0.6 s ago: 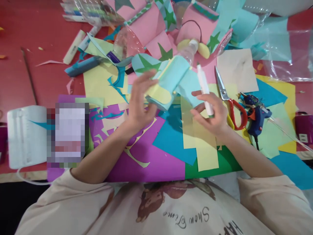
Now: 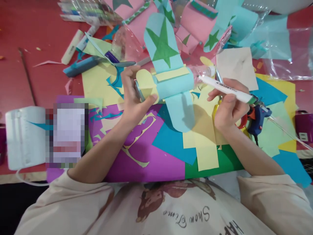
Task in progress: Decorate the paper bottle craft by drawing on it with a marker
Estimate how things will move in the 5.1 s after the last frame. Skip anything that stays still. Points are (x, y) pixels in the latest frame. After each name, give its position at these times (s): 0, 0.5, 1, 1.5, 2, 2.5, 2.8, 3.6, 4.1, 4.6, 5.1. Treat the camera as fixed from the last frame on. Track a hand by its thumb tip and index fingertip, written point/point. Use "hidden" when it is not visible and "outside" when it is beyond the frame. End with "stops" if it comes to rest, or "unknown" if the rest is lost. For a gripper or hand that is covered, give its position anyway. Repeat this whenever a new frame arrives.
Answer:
plastic bottle airplane with blue paper wings: (174, 83) (181, 82) (183, 82) (183, 82) (184, 84) (184, 85) stops
white marker with green end: (227, 89) (205, 106) (207, 97) (208, 95) (209, 95) (200, 104) (196, 105) (192, 108) (191, 110) (198, 107) (204, 102)
left hand: (154, 95)/(140, 69) (160, 92)/(145, 66) (161, 106)/(169, 99) (172, 113)/(175, 96) (171, 114)/(174, 97) (174, 117)/(175, 99) (175, 118)/(177, 99) stops
right hand: (230, 98)/(224, 84) (198, 108)/(194, 105) (205, 94)/(196, 98) (206, 90)/(197, 97) (208, 87)/(197, 97) (188, 103)/(189, 106) (185, 107)/(186, 108) (181, 110)/(180, 109) (181, 112)/(179, 113) (187, 108)/(188, 112) (193, 104)/(195, 109)

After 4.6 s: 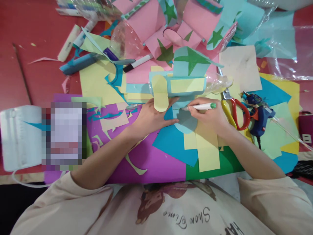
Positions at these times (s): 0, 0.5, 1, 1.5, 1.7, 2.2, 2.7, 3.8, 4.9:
plastic bottle airplane with blue paper wings: (186, 86) (186, 86) (187, 86) (186, 85) (187, 85) (187, 85) (187, 85) (181, 79) (181, 78)
white marker with green end: (200, 107) (206, 102) (211, 99) (218, 99) (198, 108) (193, 110) (214, 98) (210, 104) (199, 118)
left hand: (177, 119)/(176, 99) (177, 119)/(176, 98) (177, 119)/(176, 98) (176, 118)/(176, 97) (175, 119)/(176, 98) (176, 118)/(177, 97) (176, 118)/(177, 97) (171, 112)/(173, 92) (171, 113)/(172, 92)
right hand: (189, 109)/(189, 112) (194, 105)/(197, 109) (200, 103)/(204, 108) (204, 98)/(205, 106) (188, 107)/(186, 110) (183, 111)/(180, 111) (207, 91)/(197, 96) (195, 103)/(198, 106) (183, 118)/(188, 121)

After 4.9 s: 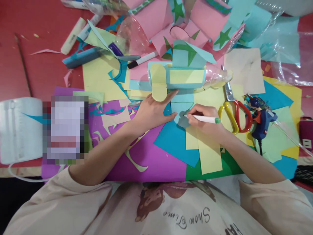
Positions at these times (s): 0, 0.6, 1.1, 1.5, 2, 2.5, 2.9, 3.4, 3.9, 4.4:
white marker with green end: (202, 118) (196, 125) (196, 124) (209, 104) (202, 103) (202, 101) (201, 101) (201, 102) stops
right hand: (186, 118)/(190, 121) (184, 127)/(184, 128) (182, 125)/(183, 127) (195, 102)/(193, 101) (193, 103)/(192, 98) (192, 102)/(191, 95) (192, 102)/(190, 95) (191, 102)/(189, 96) (191, 104)/(188, 99) (191, 104)/(188, 101)

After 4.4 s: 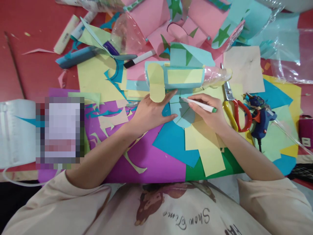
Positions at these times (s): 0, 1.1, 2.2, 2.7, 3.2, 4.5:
white marker with green end: (200, 104) (199, 109) (196, 117) (206, 105) (202, 100) (202, 104)
right hand: (189, 104)/(187, 101) (186, 107)/(190, 114) (182, 116)/(194, 124) (194, 100)/(198, 112) (193, 102)/(190, 95) (192, 104)/(189, 100)

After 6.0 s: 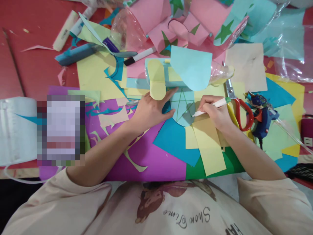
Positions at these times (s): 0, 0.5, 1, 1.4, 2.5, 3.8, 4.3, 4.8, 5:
plastic bottle airplane with blue paper wings: (184, 76) (184, 76) (184, 76) (184, 75) (185, 76) (184, 76) (185, 76) (184, 69) (184, 69)
white marker with green end: (210, 108) (210, 109) (214, 106) (197, 108) (193, 111) (209, 113) (211, 113) (206, 106) (204, 106)
right hand: (202, 109)/(207, 114) (203, 109)/(207, 116) (206, 100)/(203, 111) (189, 108)/(187, 107) (185, 112)/(182, 111) (200, 111)/(209, 118) (202, 110)/(213, 117) (218, 87)/(198, 103) (192, 103)/(189, 106)

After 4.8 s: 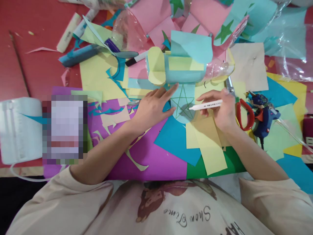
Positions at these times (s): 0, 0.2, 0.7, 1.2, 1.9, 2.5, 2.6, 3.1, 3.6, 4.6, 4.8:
white marker with green end: (206, 105) (205, 105) (204, 109) (202, 110) (201, 113) (204, 111) (202, 111) (201, 113) (205, 109) (202, 113) (202, 113)
right hand: (218, 87)/(198, 102) (193, 103)/(190, 106) (191, 106)/(188, 107) (187, 109)/(189, 111) (187, 114)/(191, 118) (188, 109)/(193, 116) (188, 110)/(192, 115) (186, 114)/(191, 119) (191, 106)/(188, 110) (186, 113)/(189, 116) (186, 115)/(190, 118)

